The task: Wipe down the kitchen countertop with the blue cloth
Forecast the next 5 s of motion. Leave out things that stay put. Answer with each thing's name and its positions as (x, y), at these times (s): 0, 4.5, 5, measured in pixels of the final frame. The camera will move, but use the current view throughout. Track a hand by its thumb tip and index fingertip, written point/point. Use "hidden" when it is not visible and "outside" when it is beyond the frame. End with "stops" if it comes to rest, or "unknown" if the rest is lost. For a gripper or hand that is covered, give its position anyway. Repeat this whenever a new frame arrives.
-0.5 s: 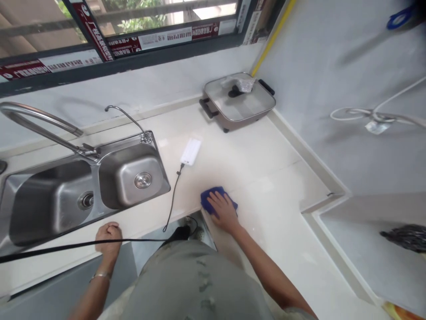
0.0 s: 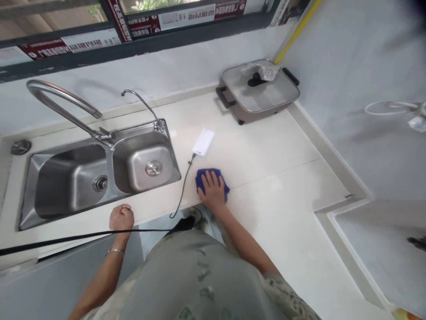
blue cloth: (212, 184) (282, 123) (251, 132)
right hand: (200, 190)/(201, 176) (268, 121)/(279, 116) (239, 132)/(245, 124)

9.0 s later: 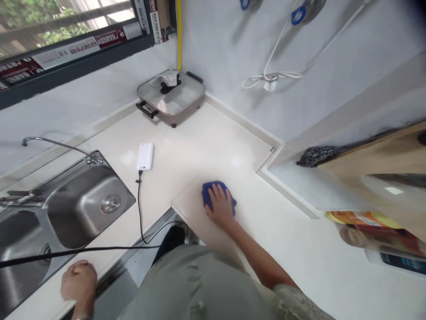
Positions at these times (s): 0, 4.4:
blue cloth: (218, 197) (258, 254)
left hand: (80, 266)/(86, 262) (125, 208)/(129, 208)
right hand: (207, 205)/(209, 189) (243, 248)/(257, 237)

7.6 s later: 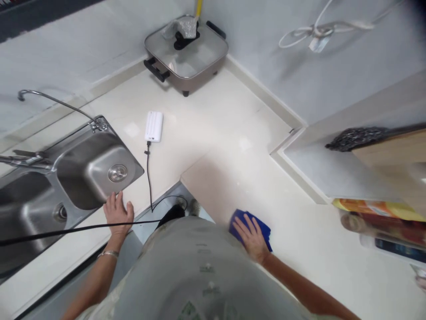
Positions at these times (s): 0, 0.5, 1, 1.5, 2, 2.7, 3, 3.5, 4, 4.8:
blue cloth: (251, 230) (198, 177) (209, 191) (286, 274) (317, 318) (226, 206) (229, 199) (270, 255) (231, 168) (240, 177)
left hand: (130, 202)/(121, 192) (129, 203)/(121, 193) (131, 202)/(122, 190) (135, 204)/(128, 186) unknown
right hand: (238, 238)/(230, 222) (184, 186)/(184, 171) (196, 188)/(203, 176) (273, 261)/(287, 257) (311, 301)/(328, 310) (214, 199)/(227, 191) (217, 196)/(227, 185) (263, 240)/(279, 239) (219, 164)/(231, 156) (227, 184)/(226, 170)

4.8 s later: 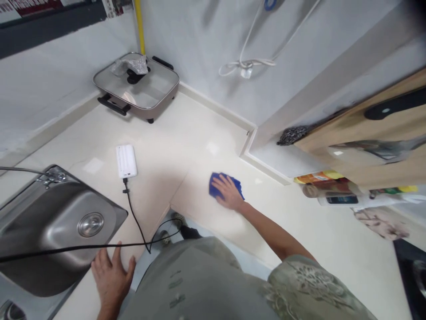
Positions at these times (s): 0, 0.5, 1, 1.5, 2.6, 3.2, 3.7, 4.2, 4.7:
blue cloth: (226, 187) (227, 144) (228, 132) (196, 115) (169, 156) (129, 128) (125, 127) (166, 153) (167, 197)
left hand: (131, 256)/(120, 244) (127, 257)/(119, 244) (124, 261)/(117, 246) (122, 265)/(117, 246) (125, 266)/(118, 250) (124, 270)/(120, 252) (124, 270)/(120, 252) (126, 265)/(120, 250) (125, 265)/(121, 250)
right hand: (217, 197)/(212, 184) (216, 147)/(218, 137) (216, 127)/(224, 122) (185, 114)/(190, 106) (163, 167)/(153, 158) (121, 134)/(115, 127) (117, 134)/(110, 127) (157, 160)/(152, 150) (159, 206)/(152, 194)

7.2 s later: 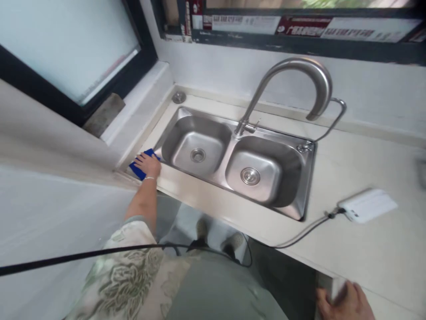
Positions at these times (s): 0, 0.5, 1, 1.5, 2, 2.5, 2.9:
blue cloth: (144, 164) (161, 172) (224, 205) (230, 203) (258, 169) (336, 164) (347, 160)
left hand: (152, 156)/(140, 154) (172, 166)/(164, 160) (236, 213)/(235, 197) (243, 213)/(245, 202) (264, 166)/(259, 159) (338, 179)/(348, 170) (344, 172)/(358, 169)
right hand: (320, 285)/(347, 275) (323, 286)/(350, 280) (327, 288)/(351, 279) (327, 287)/(358, 281) (329, 282)/(357, 277) (333, 280)/(362, 274) (332, 279)/(358, 272)

